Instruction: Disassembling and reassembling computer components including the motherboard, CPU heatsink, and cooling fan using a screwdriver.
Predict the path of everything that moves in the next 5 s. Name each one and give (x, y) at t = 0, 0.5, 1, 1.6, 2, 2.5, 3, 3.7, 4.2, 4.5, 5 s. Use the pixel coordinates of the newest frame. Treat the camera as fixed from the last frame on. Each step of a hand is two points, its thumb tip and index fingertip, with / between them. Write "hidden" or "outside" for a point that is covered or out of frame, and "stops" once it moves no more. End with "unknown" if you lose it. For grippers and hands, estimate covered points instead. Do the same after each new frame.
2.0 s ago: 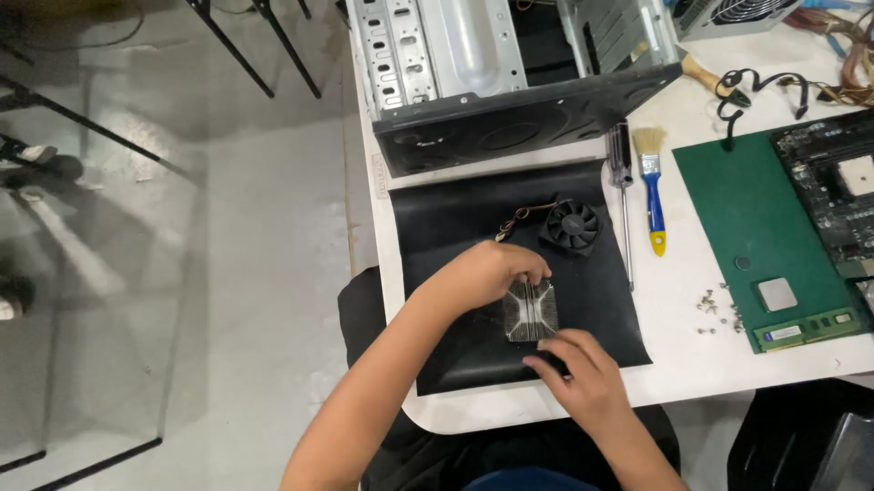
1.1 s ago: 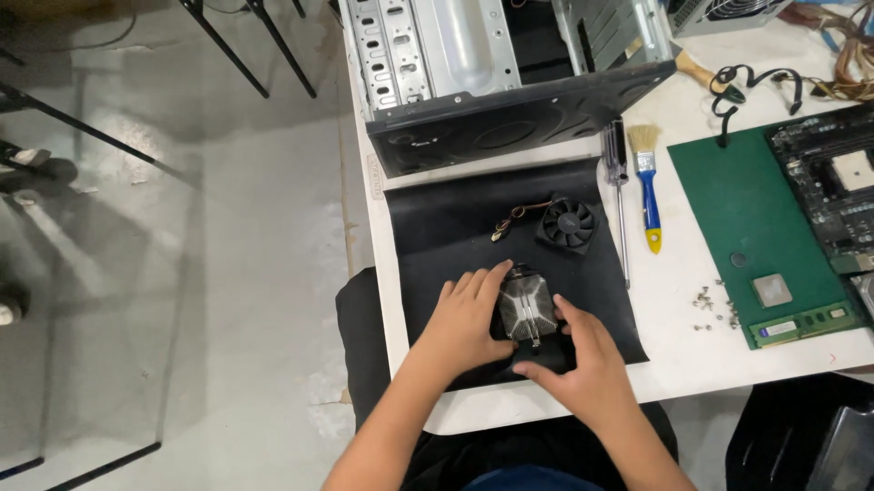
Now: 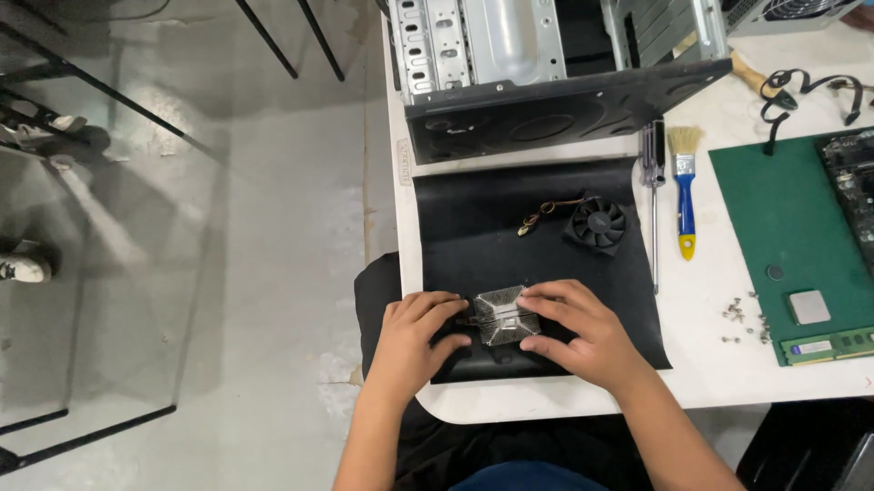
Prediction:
small black cooling fan with wire: (597, 222) (597, 222) (597, 222) (597, 222) (601, 223) (569, 252) (501, 324) (494, 319) (494, 318) (490, 318) (514, 313)
left hand: (465, 341)/(465, 303) (462, 327)/(467, 318) (466, 328)/(471, 308) (470, 326)/(476, 308) (465, 333)/(465, 307) (445, 336)/(440, 309) (398, 334)/(410, 309) (395, 333)/(400, 314) (394, 334)/(398, 313) (471, 370)/(440, 292) (509, 348)/(489, 286)
right hand: (517, 342)/(519, 302) (538, 318)/(536, 309) (543, 315)/(534, 301) (547, 317)/(539, 303) (587, 259)/(609, 183) (569, 293)/(556, 212) (512, 359)/(483, 295) (511, 355)/(478, 293) (509, 359)/(479, 291) (538, 358)/(517, 274) (545, 349)/(526, 279)

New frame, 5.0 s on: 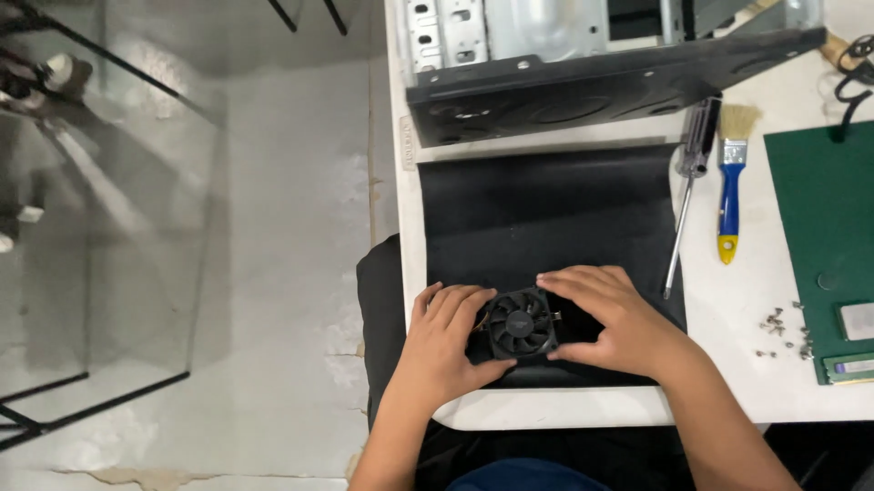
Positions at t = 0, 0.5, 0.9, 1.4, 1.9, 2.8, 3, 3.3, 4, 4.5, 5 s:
small black cooling fan with wire: (520, 325) (530, 321) (528, 322) (529, 323) (576, 365) (535, 339) (518, 337) (508, 331) stops
left hand: (514, 362)/(493, 295) (531, 359)/(513, 292) (533, 358)/(517, 288) (532, 361)/(519, 291) (557, 407)/(574, 317) (477, 363)/(470, 290) (499, 399)/(481, 297) (497, 375)/(479, 297) (489, 368)/(473, 299) stops
right hand: (553, 359)/(536, 283) (586, 351)/(573, 285) (585, 349)/(579, 291) (582, 349)/(575, 293) (659, 410)/(607, 300) (552, 384)/(571, 275) (539, 372)/(553, 281) (533, 368)/(537, 285) (534, 364)/(528, 281) (536, 362)/(528, 287) (538, 363)/(530, 290)

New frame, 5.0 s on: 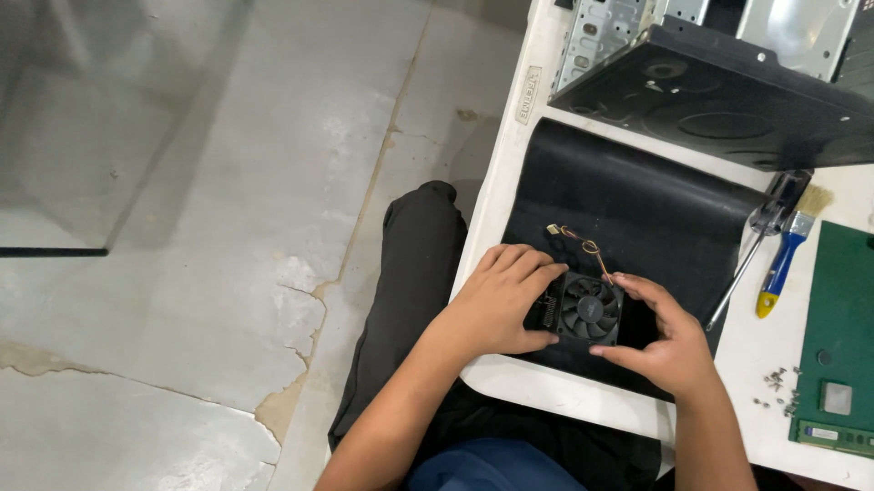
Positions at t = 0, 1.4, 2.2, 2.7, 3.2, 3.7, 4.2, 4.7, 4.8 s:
screwdriver with clear and black handle: (761, 237) (761, 237) (750, 236) outside (737, 282) (718, 280) (716, 291) (721, 302) (714, 308)
left hand: (552, 341)/(560, 271) (600, 356)/(618, 274) (611, 353)/(638, 289) (620, 362)/(639, 277) (699, 304)/(703, 294) (680, 300)/(684, 293) (664, 298)/(676, 294) (661, 299)/(670, 295) (652, 299)/(676, 297)
right hand: (597, 353)/(621, 282) (696, 364)/(726, 312) (773, 200)/(783, 242) outside (817, 296)/(865, 261) (786, 292)/(833, 259) outside outside outside

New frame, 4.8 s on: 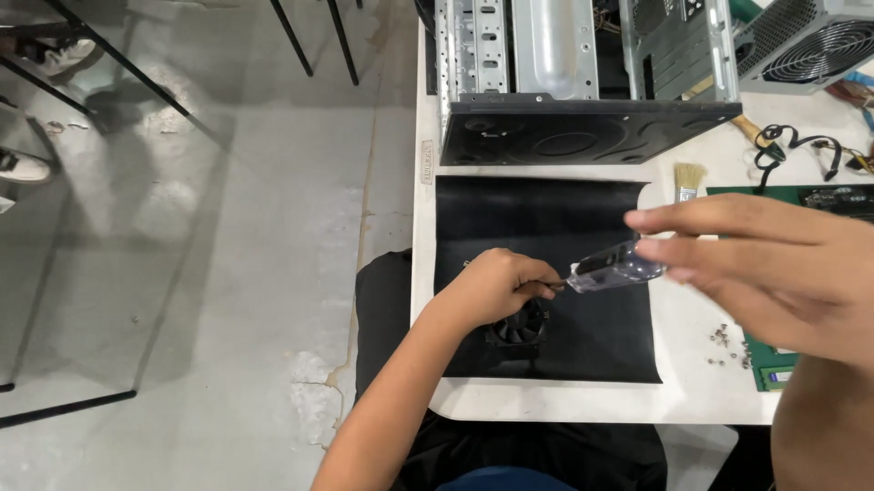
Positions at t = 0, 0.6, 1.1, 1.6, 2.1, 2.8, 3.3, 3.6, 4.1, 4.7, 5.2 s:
small black cooling fan with wire: (518, 318) (518, 318) (518, 318) (518, 318) (518, 318) (516, 300) stops
screwdriver with clear and black handle: (565, 284) (577, 285) (565, 292) (569, 279) (565, 282) (562, 288) (580, 277) (589, 280) (578, 279) (576, 330) (562, 328)
left hand: (544, 292)/(562, 285) (555, 293)/(567, 293) (505, 271)/(515, 249) (493, 275)/(509, 247) (501, 281)/(513, 262) (558, 300)/(548, 291) (554, 293)/(557, 286) (554, 292)/(557, 288) (549, 291)/(555, 290) (527, 295)/(556, 285) (548, 322)/(550, 296)
right hand: (688, 275)/(646, 244) (678, 296)/(634, 265) (624, 286)/(633, 225) (654, 274)/(637, 214) (672, 273)/(632, 213) (664, 273)/(615, 252) (616, 247)/(669, 238) (667, 256)/(623, 253) (644, 237)/(607, 240) (621, 312)/(611, 267) (601, 318)/(595, 260)

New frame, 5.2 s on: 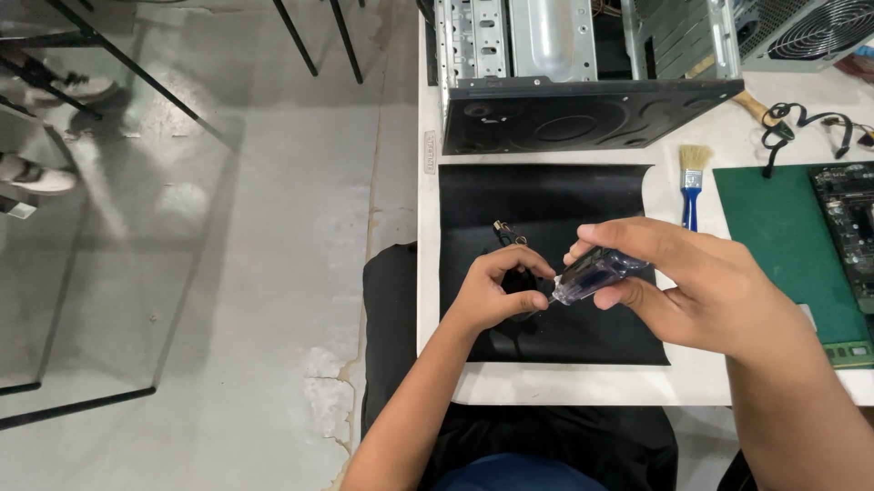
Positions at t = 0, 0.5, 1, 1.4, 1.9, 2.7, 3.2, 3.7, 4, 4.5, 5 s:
screwdriver with clear and black handle: (554, 297) (549, 306) (549, 314) (550, 309) (539, 311) (555, 319) (551, 321) (554, 321) (554, 319) (583, 309) (597, 235)
left hand: (548, 301)/(550, 277) (541, 329)/(536, 299) (540, 330)/(541, 317) (538, 334)/(542, 314) (535, 339)/(534, 315) (540, 330)/(543, 325) (538, 336)/(542, 322) (540, 338)/(538, 323) (541, 335)/(539, 323) (516, 276)/(549, 292) (461, 235)/(506, 252)
right hand: (596, 291)/(588, 233) (549, 307)/(625, 247) (632, 331)/(603, 273) (551, 331)/(640, 261) (564, 333)/(581, 264) (665, 309)/(582, 315) (674, 296)/(584, 328) (626, 307)/(572, 300) (616, 318)/(571, 294) (618, 318)/(580, 296) (648, 267)/(633, 202)

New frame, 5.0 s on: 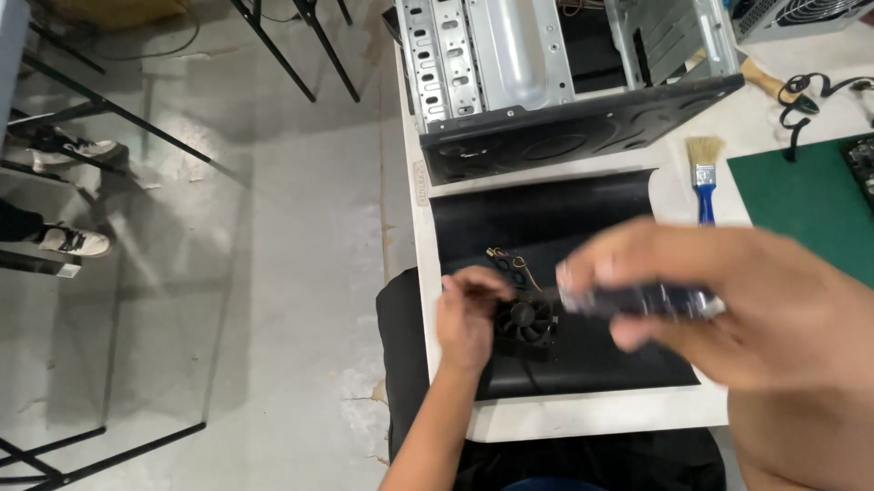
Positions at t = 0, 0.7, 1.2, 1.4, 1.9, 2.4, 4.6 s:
screwdriver with clear and black handle: (565, 301) (510, 266) (492, 271) (473, 285) (499, 279) (495, 276) (514, 268)
left hand: (446, 280)/(496, 289) (569, 372)/(539, 321) (566, 372)/(538, 324) (567, 372)/(536, 324) (522, 295)/(494, 280) (524, 292)/(513, 271) (519, 279)/(509, 272)
right hand: (627, 330)/(596, 268) (544, 264)/(524, 208) (501, 258)/(499, 212) (489, 301)/(482, 228) (503, 286)/(512, 222) (505, 265)/(504, 220) outside/(498, 462)

